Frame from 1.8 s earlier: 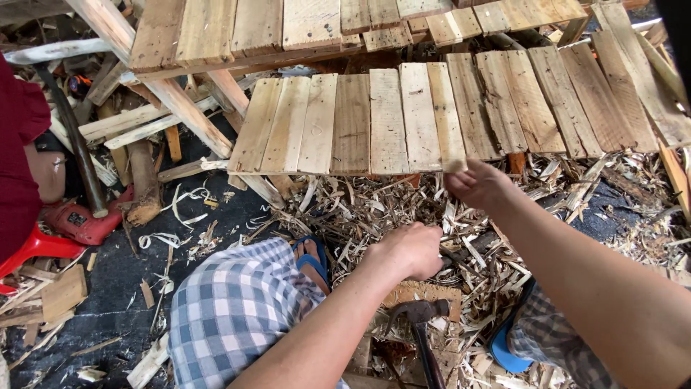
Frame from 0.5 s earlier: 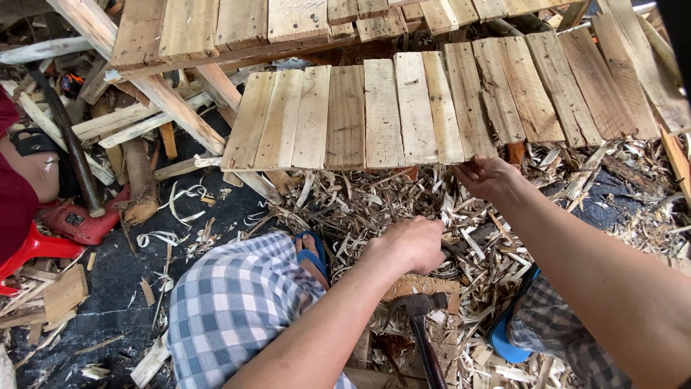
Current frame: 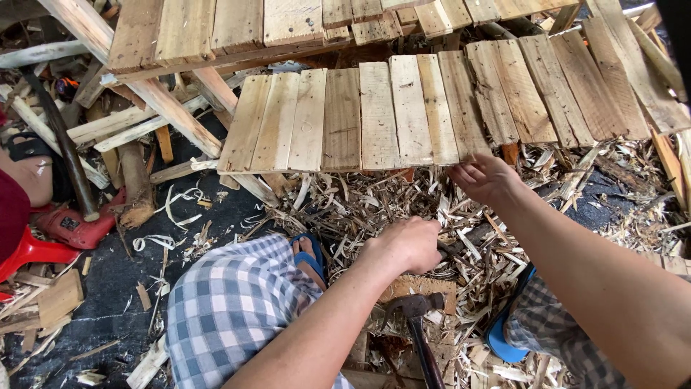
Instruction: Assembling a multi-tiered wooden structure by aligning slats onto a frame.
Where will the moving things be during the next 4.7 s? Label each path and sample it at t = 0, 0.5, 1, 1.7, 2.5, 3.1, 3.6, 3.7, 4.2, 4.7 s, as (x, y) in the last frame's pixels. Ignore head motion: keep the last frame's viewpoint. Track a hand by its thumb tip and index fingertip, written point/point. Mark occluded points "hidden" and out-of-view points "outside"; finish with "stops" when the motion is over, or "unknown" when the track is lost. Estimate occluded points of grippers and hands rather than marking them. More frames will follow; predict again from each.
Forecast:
right hand: (476, 149)/(473, 157) (509, 125)/(504, 137) (509, 140)/(505, 147) (508, 146)/(504, 151) (479, 148)/(476, 153) (477, 157)/(476, 159) (475, 153)/(474, 154) (475, 151)/(474, 153) (480, 155)/(479, 157) (455, 159)/(457, 159)

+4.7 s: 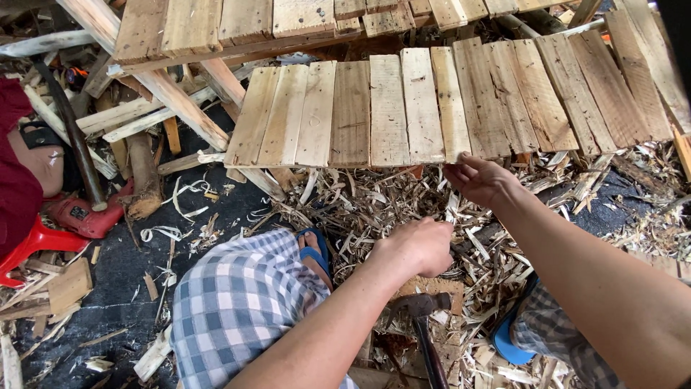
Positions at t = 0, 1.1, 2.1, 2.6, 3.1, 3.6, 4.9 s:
right hand: (465, 155)/(467, 155) (465, 157)/(466, 158) (490, 146)/(485, 156) (486, 147)/(483, 154) (565, 143)/(548, 157) (552, 153)/(542, 155) (541, 151)/(536, 151)

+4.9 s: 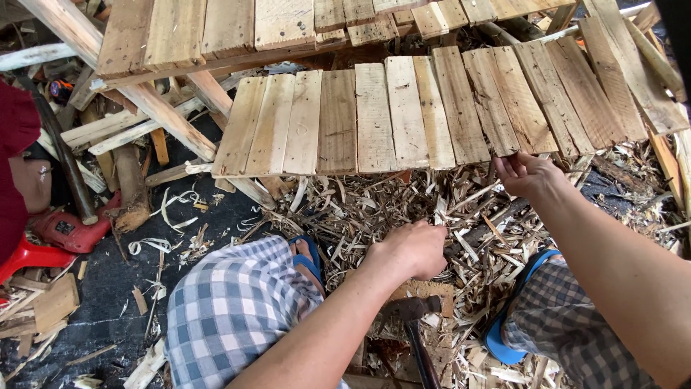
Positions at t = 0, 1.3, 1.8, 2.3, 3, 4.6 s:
narrow reddish-brown slat: (613, 79) (613, 79) (613, 79) (613, 79) (610, 84) (601, 89)
left hand: (432, 262)/(434, 240) (414, 267)/(430, 260) (414, 270)/(432, 259) (414, 268)/(431, 260) (413, 267)/(430, 258) (414, 276)/(431, 262)
right hand: (527, 151)/(522, 152) (576, 152)/(571, 152) (576, 155)/(572, 154) (575, 156)/(568, 154) (615, 151)/(595, 155) (636, 145)/(616, 151)

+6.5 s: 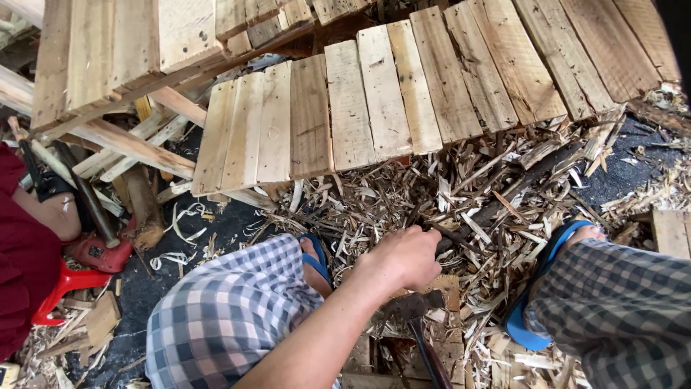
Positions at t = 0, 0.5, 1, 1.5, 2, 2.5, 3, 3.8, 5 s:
weathered grey-brown slat: (564, 56) (564, 56) (564, 56) (578, 40) (585, 42) (583, 39) (571, 40) stops
left hand: (432, 271)/(429, 249) (431, 272)/(428, 248) (437, 262)/(438, 241) (412, 261)/(432, 246) (407, 260)/(425, 251) (411, 265)/(427, 253) (411, 168)/(411, 171) (383, 142)/(383, 144) (395, 143)/(392, 144)

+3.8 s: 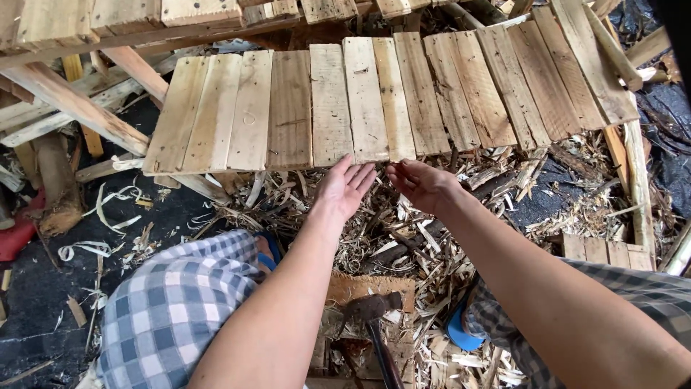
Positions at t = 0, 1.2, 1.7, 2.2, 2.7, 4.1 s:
left hand: (350, 154)/(347, 156) (361, 156)/(358, 156) (362, 159)/(356, 163) (360, 158)/(354, 162) (359, 160)/(353, 163) (291, 152)/(285, 161)
right hand: (406, 161)/(407, 161) (405, 158)/(404, 158) (405, 157)/(407, 159) (398, 153)/(401, 154) (390, 153)/(394, 156) (397, 148)/(397, 154)

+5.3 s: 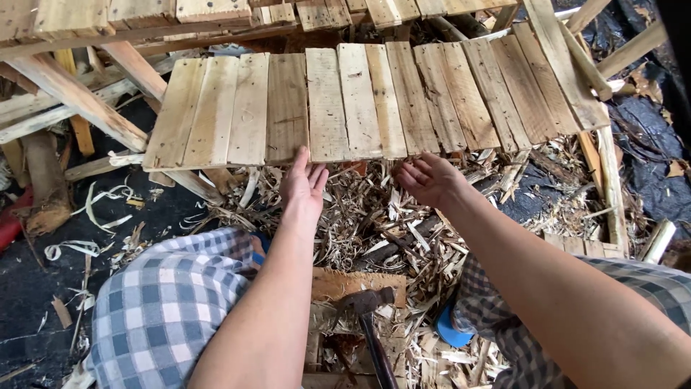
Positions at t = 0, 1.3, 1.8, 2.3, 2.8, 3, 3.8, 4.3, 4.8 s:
slat with rough dark edge: (439, 97) (454, 93) (452, 93) (472, 98) stops
left hand: (304, 144)/(299, 159) (323, 159)/(319, 163) (323, 161)/(319, 164) (325, 161)/(322, 164) (318, 174)/(317, 176) (322, 194)/(320, 192) (317, 226)/(322, 218) (309, 233)/(313, 226) (304, 228)/(309, 223)
right hand: (426, 149)/(418, 160) (461, 144)/(455, 149) (465, 149)/(459, 155) (471, 151)/(459, 156) (438, 218)/(434, 218) (431, 238)/(424, 238) (472, 266)/(462, 271) (481, 264)/(470, 269) (497, 272)/(483, 274)

